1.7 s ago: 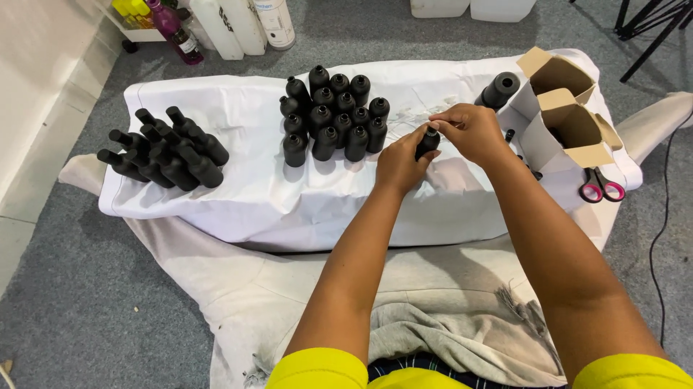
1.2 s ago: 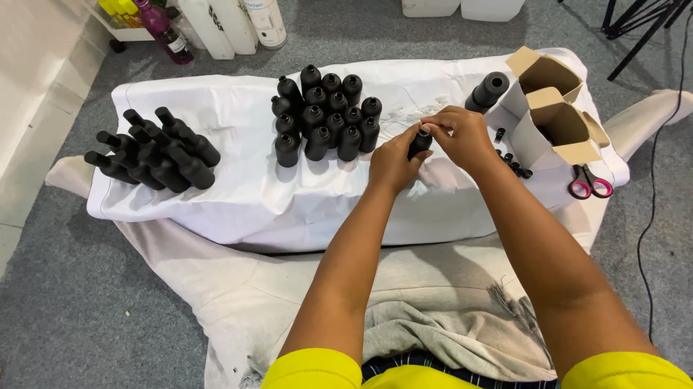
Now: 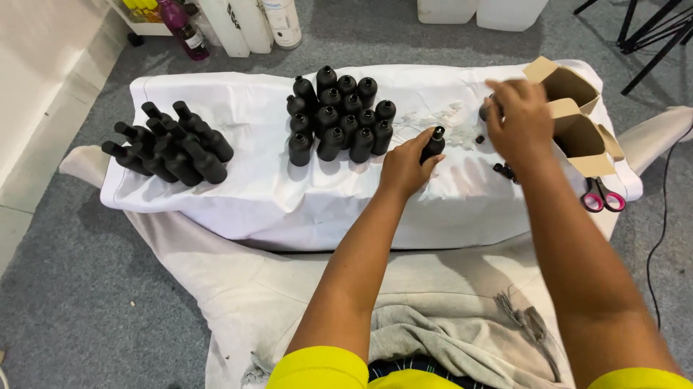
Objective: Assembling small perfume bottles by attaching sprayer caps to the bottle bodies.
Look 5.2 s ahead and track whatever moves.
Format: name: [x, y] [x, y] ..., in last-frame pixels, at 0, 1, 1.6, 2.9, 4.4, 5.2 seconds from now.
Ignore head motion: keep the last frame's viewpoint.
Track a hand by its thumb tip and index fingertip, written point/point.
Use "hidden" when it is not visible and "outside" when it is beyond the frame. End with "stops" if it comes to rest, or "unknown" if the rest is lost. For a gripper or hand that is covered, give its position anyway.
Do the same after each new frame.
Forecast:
black cylindrical pressing tool: [491, 107] [545, 64] [457, 102] [450, 109] [448, 87] [443, 92]
left hand: [439, 157]/[434, 129] [441, 157]/[433, 130] [439, 156]/[436, 132] [442, 157]/[433, 150] [451, 143]/[443, 143] [447, 148]/[444, 145]
right hand: [489, 100]/[488, 84] [586, 22]/[549, 40] [462, 59]/[467, 74] [435, 83]/[451, 83] [432, 76]/[439, 69] [432, 83]/[442, 72]

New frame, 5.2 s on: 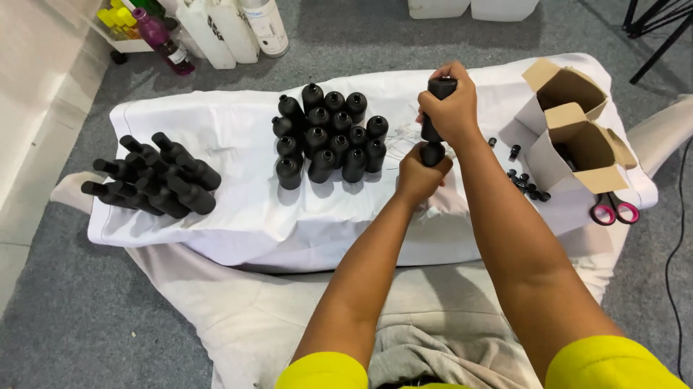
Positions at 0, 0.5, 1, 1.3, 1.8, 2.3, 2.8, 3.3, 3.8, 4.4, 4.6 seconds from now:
black cylindrical pressing tool: [436, 109] [442, 108] [448, 112] [455, 113] [450, 113] [455, 115] [458, 116] [458, 112] [495, 72] [458, 102] [452, 109]
left hand: [445, 163]/[441, 159] [449, 161]/[442, 154] [451, 162]/[443, 157] [451, 165]/[441, 156] [449, 164]/[442, 157] [451, 165]/[443, 157] [452, 164]/[443, 157] [453, 162]/[446, 155] [452, 143]/[453, 133] [457, 153]/[446, 160] [454, 158]/[448, 159]
right hand: [424, 95]/[435, 83] [432, 95]/[444, 85] [441, 96]/[451, 85] [446, 96]/[456, 86] [440, 94]/[455, 86] [445, 96]/[460, 88] [449, 97]/[463, 91] [450, 82]/[467, 86] [508, 38]/[508, 36] [475, 63]/[459, 73] [453, 75]/[454, 75]

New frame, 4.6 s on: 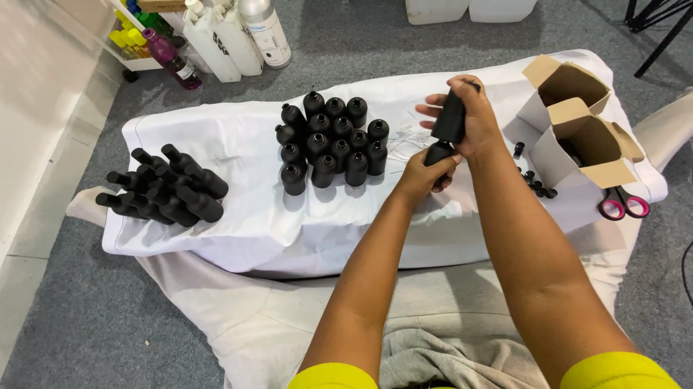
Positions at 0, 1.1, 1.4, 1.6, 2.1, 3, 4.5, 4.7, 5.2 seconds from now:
matte black perfume bottle: [437, 158] [441, 161] [440, 161] [444, 161] [448, 159] [455, 154] [452, 139] [451, 137] [453, 144]
black cylindrical pressing tool: [454, 112] [460, 119] [457, 118] [463, 121] [505, 77] [495, 105] [507, 101] stops
small black sprayer collar: hidden hidden hidden hidden [455, 142] [460, 134] [470, 118] [470, 114] hidden
left hand: [458, 161]/[452, 163] [458, 171]/[452, 167] [456, 169]/[451, 167] [457, 173]/[452, 170] [470, 165]/[457, 165] [472, 165]/[453, 139] [459, 150]/[443, 135] [464, 149]/[442, 129] [466, 158]/[440, 136]
right hand: [452, 79]/[454, 79] [452, 96]/[465, 91] [449, 95]/[462, 89] [456, 94]/[466, 89] [510, 53]/[514, 36] [494, 104]/[502, 80] [465, 135]/[461, 115] [473, 130]/[464, 116] [482, 120]/[466, 121]

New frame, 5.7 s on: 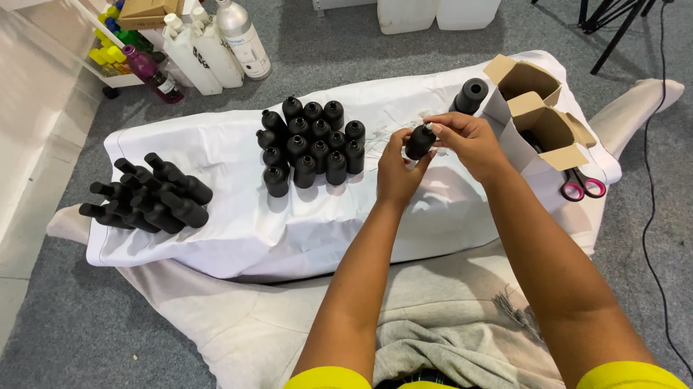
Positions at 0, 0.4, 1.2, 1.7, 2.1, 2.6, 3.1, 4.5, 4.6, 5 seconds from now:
matte black perfume bottle: [419, 142] [415, 147] [421, 162] [416, 158] stops
small black sprayer collar: [453, 142] [453, 142] [455, 140] [456, 139] [437, 143] [434, 149] [432, 155] [415, 144] stops
left hand: [435, 152]/[412, 135] [433, 153]/[413, 135] [431, 175]/[419, 153] [433, 171]/[408, 150] [427, 166]/[404, 152] [422, 171]/[407, 147] [420, 170]/[409, 143] stops
right hand: [434, 126]/[428, 119] [461, 109]/[449, 109] [457, 144]/[458, 134] [457, 145]/[457, 137] [462, 128]/[460, 123] [433, 159]/[428, 150] [425, 154]/[427, 151] [419, 142]/[415, 136] stops

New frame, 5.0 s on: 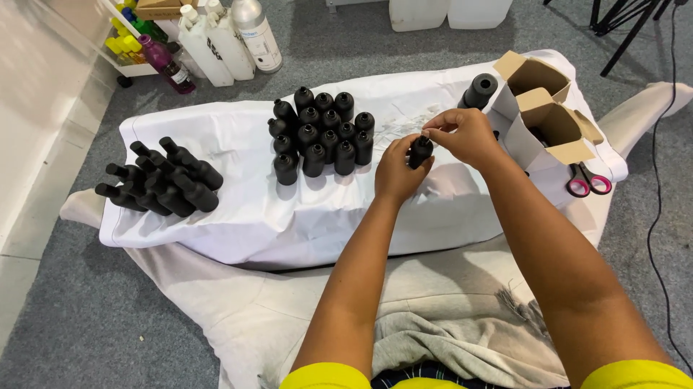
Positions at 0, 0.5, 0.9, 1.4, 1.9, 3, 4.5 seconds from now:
left hand: [430, 160]/[421, 137] [429, 162]/[419, 138] [429, 164]/[418, 139] [428, 162]/[412, 123] [426, 163]/[424, 124] stops

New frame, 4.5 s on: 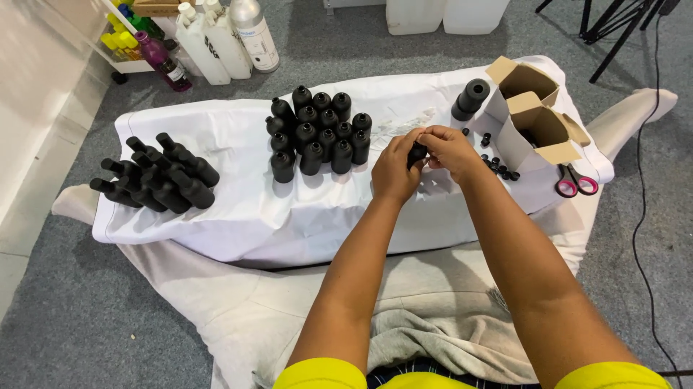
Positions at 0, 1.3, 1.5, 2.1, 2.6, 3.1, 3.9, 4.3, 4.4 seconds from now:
right hand: [418, 138]/[417, 139] [527, 120]/[531, 141] [516, 126]/[519, 130] [517, 124]/[524, 135] [523, 143]/[525, 135] [527, 141]/[528, 134] [531, 134]/[524, 143] [524, 139]/[526, 136] [531, 137]/[525, 144]

